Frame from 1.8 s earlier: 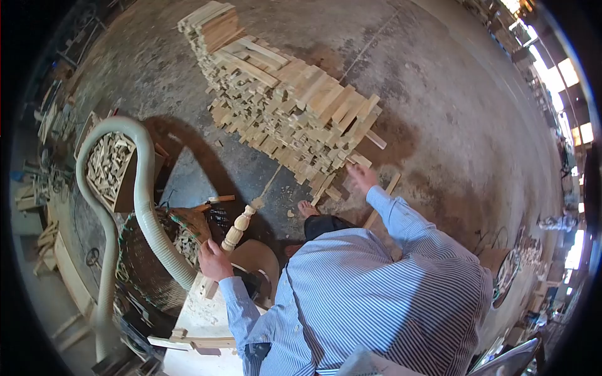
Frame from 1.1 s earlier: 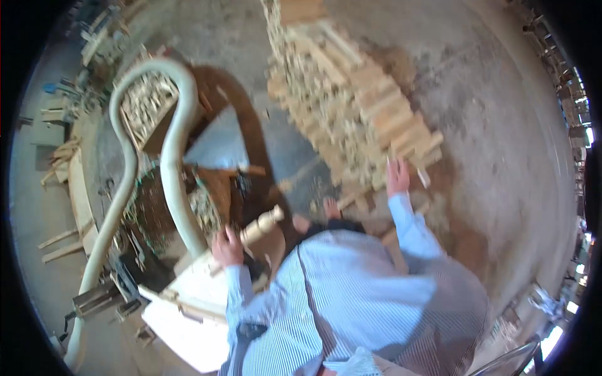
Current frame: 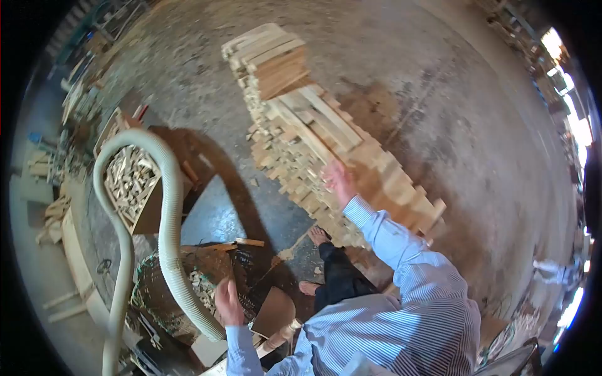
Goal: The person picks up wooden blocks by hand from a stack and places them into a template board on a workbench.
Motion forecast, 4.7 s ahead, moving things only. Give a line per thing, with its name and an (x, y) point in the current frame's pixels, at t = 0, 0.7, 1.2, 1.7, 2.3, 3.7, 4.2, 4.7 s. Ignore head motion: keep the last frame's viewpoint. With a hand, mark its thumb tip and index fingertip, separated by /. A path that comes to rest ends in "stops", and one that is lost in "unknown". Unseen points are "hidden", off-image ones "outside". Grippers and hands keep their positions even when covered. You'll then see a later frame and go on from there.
left hand: (231, 284)/(228, 280) (246, 100)/(245, 107) (244, 90)/(254, 90) (244, 90)/(253, 88) (248, 90)/(257, 93) (251, 66)/(262, 74) (260, 63)/(263, 76) (273, 65)/(275, 77)
right hand: (331, 163)/(327, 158) (307, 69)/(306, 79) (301, 63)/(298, 75) unknown

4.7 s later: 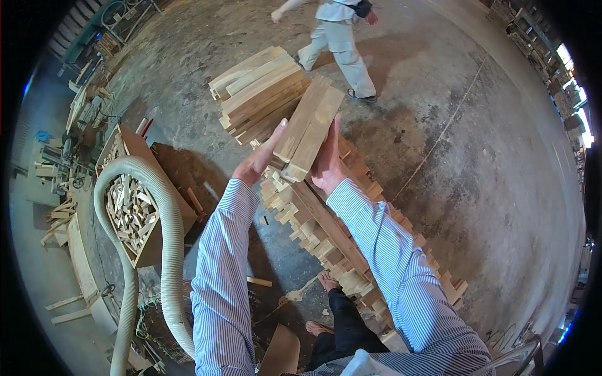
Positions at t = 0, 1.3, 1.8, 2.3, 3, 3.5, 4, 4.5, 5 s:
bundle of wooden blocks: (309, 128) (301, 196) (245, 317) outside outside outside outside outside outside
left hand: (281, 122)/(285, 128) (280, 205)/(270, 184) (227, 332)/(215, 298) outside outside outside outside outside outside
right hand: (339, 115)/(310, 113) (341, 183)/(302, 168) (277, 310)/(233, 294) unknown

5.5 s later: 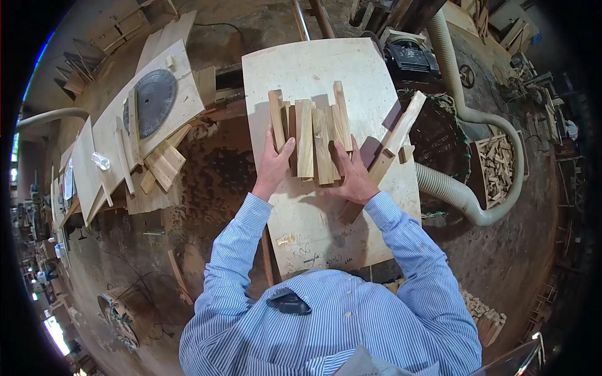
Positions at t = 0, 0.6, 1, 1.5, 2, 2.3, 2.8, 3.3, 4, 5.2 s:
bundle of wooden blocks: (309, 135) (301, 111) (301, 107) (299, 105) (303, 103) stops
single wooden block: (277, 118) (268, 104) (270, 107) (265, 112) (256, 131) (260, 152) (376, 165) (386, 117) (391, 115) (383, 100)
sliding template board with wooden fence and handle: (329, 158) (329, 158) (329, 158) (329, 158) (329, 158) (329, 158) (336, 164) (336, 159) (329, 152) (333, 145)
left hand: (291, 139)/(274, 124) (283, 118)/(268, 107) (285, 123)/(271, 111) (280, 126)/(270, 115) (259, 141)/(262, 130) (259, 163)/(265, 153) (367, 186)/(367, 165) (384, 121)/(381, 112) (387, 118)/(384, 111) (382, 105)/(378, 97)
right hand: (323, 195)/(337, 138) (322, 173)/(329, 113) (312, 157)/(317, 112) (299, 157)/(316, 109) (326, 171)/(346, 136) (387, 228)/(408, 206) (408, 269)/(419, 261) (407, 265)/(411, 269) (407, 264)/(411, 266) (401, 253)/(404, 256)

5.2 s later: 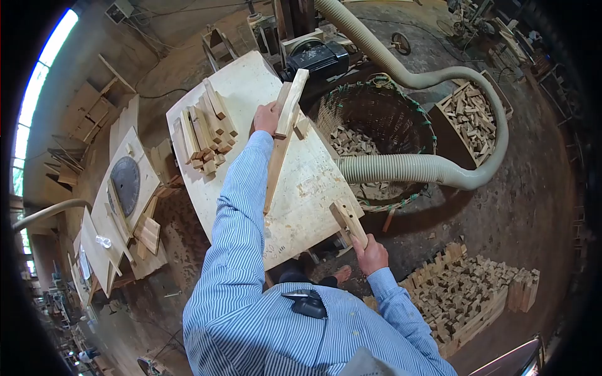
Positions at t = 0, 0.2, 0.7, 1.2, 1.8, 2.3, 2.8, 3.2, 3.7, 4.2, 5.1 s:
single wooden block: (280, 102) (279, 101) (279, 101) (279, 102) (284, 113) (288, 111) (289, 106) stops
left hand: (279, 106)/(276, 101) (279, 106)/(275, 101) (279, 102)/(276, 99) (281, 103)/(278, 97) (278, 117)/(273, 109) (285, 124)/(280, 120) (286, 117)/(282, 115) (284, 113)/(280, 112) stops

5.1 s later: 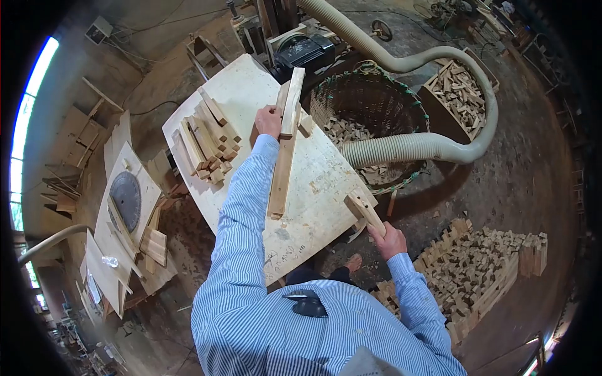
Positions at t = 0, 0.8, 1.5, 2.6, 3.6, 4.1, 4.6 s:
single wooden block: (281, 101) (281, 96) (277, 98) (283, 121) (303, 112) (294, 101) (279, 88)
sliding template board with wooden fence and handle: (265, 167) (266, 166) (270, 172) (298, 198) (289, 188) (280, 172) (266, 153)
left hand: (279, 107)/(276, 108) (279, 102)/(276, 103) (277, 99)/(275, 101) (292, 126)/(291, 116) (303, 114)/(301, 117) (293, 103)/(291, 107) (278, 85)/(275, 88)
right hand: (371, 227)/(381, 231) (369, 226)/(379, 228) (367, 223)/(375, 224) (387, 250)/(391, 250) (389, 247)/(398, 249) (381, 235)/(391, 237) (365, 209)/(376, 214)

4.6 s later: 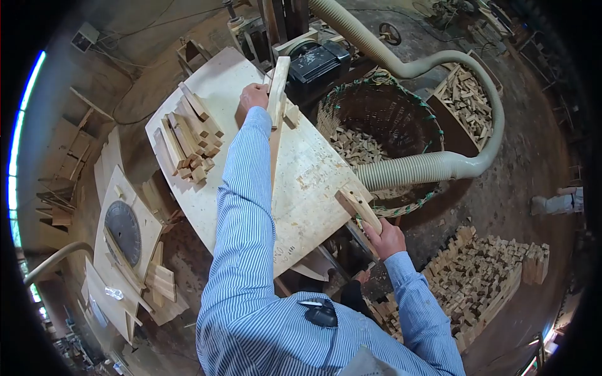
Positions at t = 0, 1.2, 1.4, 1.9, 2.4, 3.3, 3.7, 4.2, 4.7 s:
single wooden block: (266, 87) (283, 124) (299, 143) (338, 187) (337, 152) (332, 151) (332, 150) (328, 146) (326, 145)
sliding template board with wooden fence and handle: (252, 164) (277, 202) (286, 217) (286, 217) (286, 217) (286, 217) (287, 210) (289, 208) (294, 217)
left hand: (264, 84)/(262, 87) (284, 124)/(282, 121) (290, 135)/(293, 129) (340, 172)/(342, 176) (321, 167)/(312, 160) (331, 162)/(308, 157) (331, 163)/(308, 157) (327, 157)/(304, 151) (325, 155)/(301, 147)
right hand: (366, 224)/(377, 228) (392, 262)/(401, 262) (398, 263)/(412, 248) (342, 196)/(345, 175) (350, 138)/(351, 131) (371, 183)/(379, 161) (401, 279)/(412, 274) (396, 271)/(408, 267) (395, 264)/(406, 261)

